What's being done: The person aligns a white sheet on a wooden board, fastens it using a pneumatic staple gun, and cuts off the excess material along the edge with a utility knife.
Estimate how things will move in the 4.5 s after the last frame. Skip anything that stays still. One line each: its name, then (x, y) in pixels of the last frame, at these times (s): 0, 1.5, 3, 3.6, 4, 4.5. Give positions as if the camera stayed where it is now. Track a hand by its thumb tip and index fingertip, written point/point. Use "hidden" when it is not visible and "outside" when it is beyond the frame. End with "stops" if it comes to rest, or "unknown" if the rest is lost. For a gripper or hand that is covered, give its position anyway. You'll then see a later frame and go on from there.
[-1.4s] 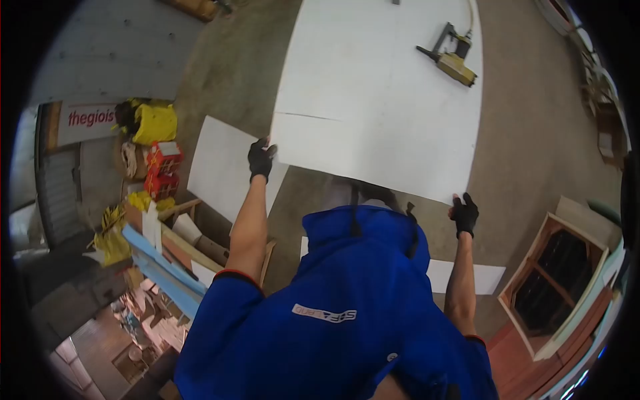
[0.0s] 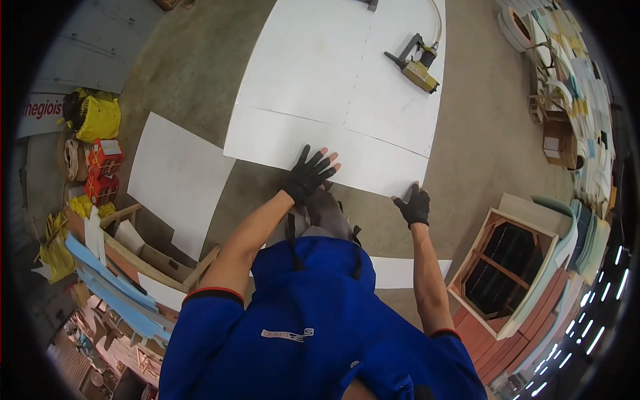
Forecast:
white rectangular sheet: (330, 152) (329, 154) (306, 152) (307, 153) (326, 155) (327, 151)
left hand: (324, 185)/(340, 164) (237, 133)/(226, 129) (228, 131)/(233, 117) (217, 130)/(212, 119) (298, 164)/(295, 170) (302, 164)/(295, 173)
right hand: (394, 199)/(417, 182) (331, 185)/(339, 154) (322, 180)/(331, 144) (317, 177)/(328, 143) (330, 179)/(336, 146) (343, 174)/(341, 151)

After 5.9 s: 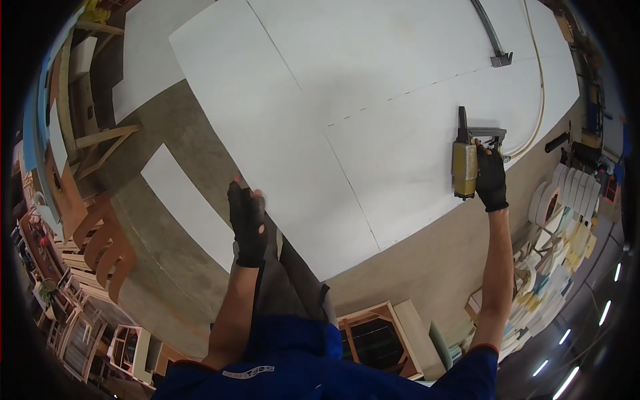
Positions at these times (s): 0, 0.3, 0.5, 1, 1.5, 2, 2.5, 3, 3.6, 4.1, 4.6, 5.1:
yellow pneumatic staple gun: (467, 160) (464, 160) (454, 179) (372, 163) (329, 174) (313, 185) (303, 186) (307, 189) (346, 188) (362, 148) (369, 142) (372, 147)
white rectangular sheet: (280, 148) (284, 151) (287, 146) (288, 143) (296, 140) (304, 134) (302, 125) (312, 134) (273, 121) (273, 121) (262, 124) (260, 118)
left hand: (256, 206)/(243, 178) (263, 199)/(255, 190) (259, 199)/(250, 187) (261, 199)/(258, 200) (261, 197)/(255, 189) (258, 202)/(253, 203) (257, 207)/(250, 208) (263, 198)/(259, 204) (193, 121)/(194, 117) (199, 24)/(190, 9) (212, 10)/(203, 8) (211, 9)/(204, 7)
right hand: (481, 159)/(478, 138) (470, 172)/(473, 144) (460, 178)/(457, 151) (371, 178)/(363, 147) (326, 186)/(317, 156) (319, 196)/(311, 168) (316, 196)/(312, 174) (313, 203)/(301, 171) (348, 193)/(345, 160) (374, 162)/(376, 124) (393, 161)/(395, 110) (389, 157)/(396, 115)

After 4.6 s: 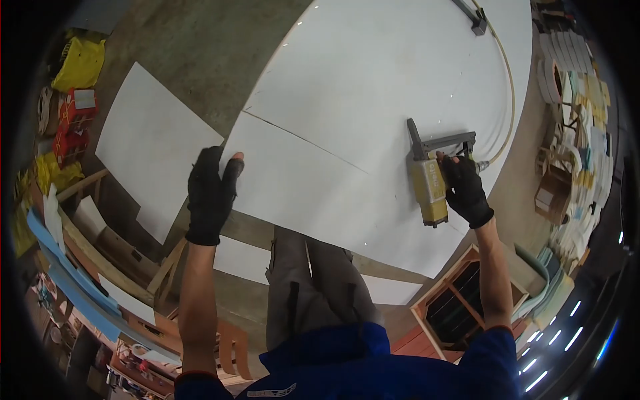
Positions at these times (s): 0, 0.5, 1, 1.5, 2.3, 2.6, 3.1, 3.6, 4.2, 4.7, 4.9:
yellow pneumatic staple gun: (431, 180) (434, 182) (420, 187) (435, 195) (426, 194) (406, 170) (342, 92) (278, 94) (283, 89) (280, 99) (275, 103)
white rectangular sheet: (335, 202) (331, 199) (324, 195) (324, 189) (331, 199) (315, 194) (315, 197) (306, 199) (298, 197) stops
left hand: (237, 155)/(222, 156) (226, 148)/(218, 151) (221, 151)/(211, 147) (221, 143)/(209, 139) (219, 149)/(210, 149) (217, 151)/(212, 146) (221, 152)/(224, 150) (211, 153)/(220, 140) (207, 158)/(199, 140) (220, 134)/(220, 158) (224, 135)/(225, 146)
right hand: (452, 182)/(442, 153) (448, 182)/(442, 153) (420, 199)/(413, 173) (429, 218)/(428, 186) (423, 212)/(413, 185) (400, 187)/(393, 164) (349, 131)/(340, 114) (280, 131)/(278, 116) (288, 129)/(280, 110) (281, 136)/(280, 113) (275, 140)/(275, 114)

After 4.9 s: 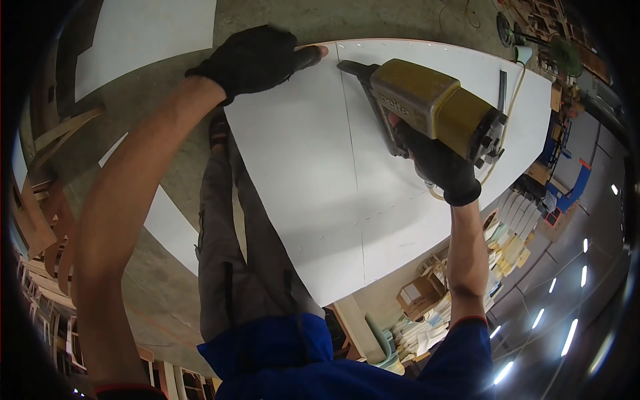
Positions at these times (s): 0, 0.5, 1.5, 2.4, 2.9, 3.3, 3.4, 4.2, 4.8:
yellow pneumatic staple gun: (425, 105) (420, 94) (384, 99) (356, 146) (424, 117) (428, 104) (426, 100) (424, 130) (420, 144)
left hand: (308, 54)/(285, 61) (309, 38)/(278, 55) (220, 3)/(246, 4) (209, 127)/(210, 110) (262, 139)/(254, 134) (263, 138)/(245, 121) (263, 137)/(245, 122) (264, 138)/(243, 123) (262, 140)/(235, 118)
right hand: (391, 127)/(401, 105) (384, 124)/(388, 101) (359, 128)/(367, 105) (335, 178)/(336, 140) (397, 141)/(402, 124) (394, 126)/(399, 111) (393, 122)/(398, 109) (391, 144)/(392, 132) (390, 162)/(390, 144)

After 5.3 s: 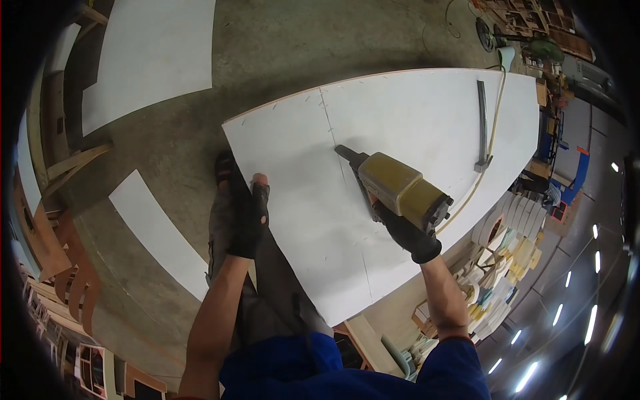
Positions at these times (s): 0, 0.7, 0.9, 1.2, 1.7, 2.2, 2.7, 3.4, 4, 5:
yellow pneumatic staple gun: (396, 188) (394, 207) (393, 212) (389, 212) (391, 225) (395, 242) (397, 256) (397, 270) (401, 282) outside
left hand: (258, 182)/(240, 167) (257, 179)/(238, 167) (254, 178)/(234, 167) (255, 189)/(237, 169) (254, 182)/(237, 163) (256, 180)/(240, 165) (251, 176)/(241, 160) (252, 177)/(238, 166) (262, 180)/(248, 165) (269, 359)/(262, 357)
right hand: (372, 206)/(373, 190) (371, 224)/(379, 216) (370, 231)/(378, 223) (367, 231)/(377, 220) (375, 241)/(380, 230) (381, 256)/(387, 240) (385, 266)/(390, 255) (389, 281)/(393, 266) (397, 294)/(400, 275) outside

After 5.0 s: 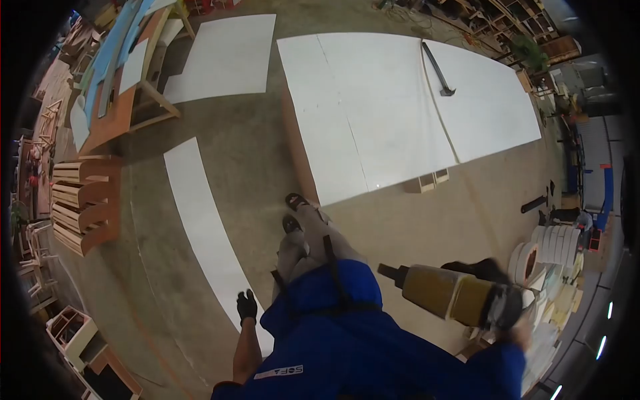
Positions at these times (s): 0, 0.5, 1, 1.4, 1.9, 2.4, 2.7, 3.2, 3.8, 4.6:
yellow pneumatic staple gun: (448, 294) (389, 271) (391, 250) (396, 219) (392, 210) (382, 214) (369, 220) (365, 224) (383, 217) (394, 214)
left hand: (249, 289)/(243, 293) (308, 236)/(301, 226) (343, 203)/(345, 198) (343, 202)/(345, 198) (343, 200)/(344, 201) (325, 202)/(315, 192) (325, 204)/(319, 198) (327, 207)/(323, 200) (323, 206)/(321, 202) (325, 211)/(318, 199)
right hand: (433, 286)/(434, 261) (381, 284)/(385, 274) (380, 257)/(382, 253) (384, 226)/(386, 221) (379, 220)/(382, 213) (368, 226)/(370, 220) (358, 230)/(362, 224) (355, 234)/(356, 224) (370, 225)/(373, 219) (382, 220)/(387, 214)

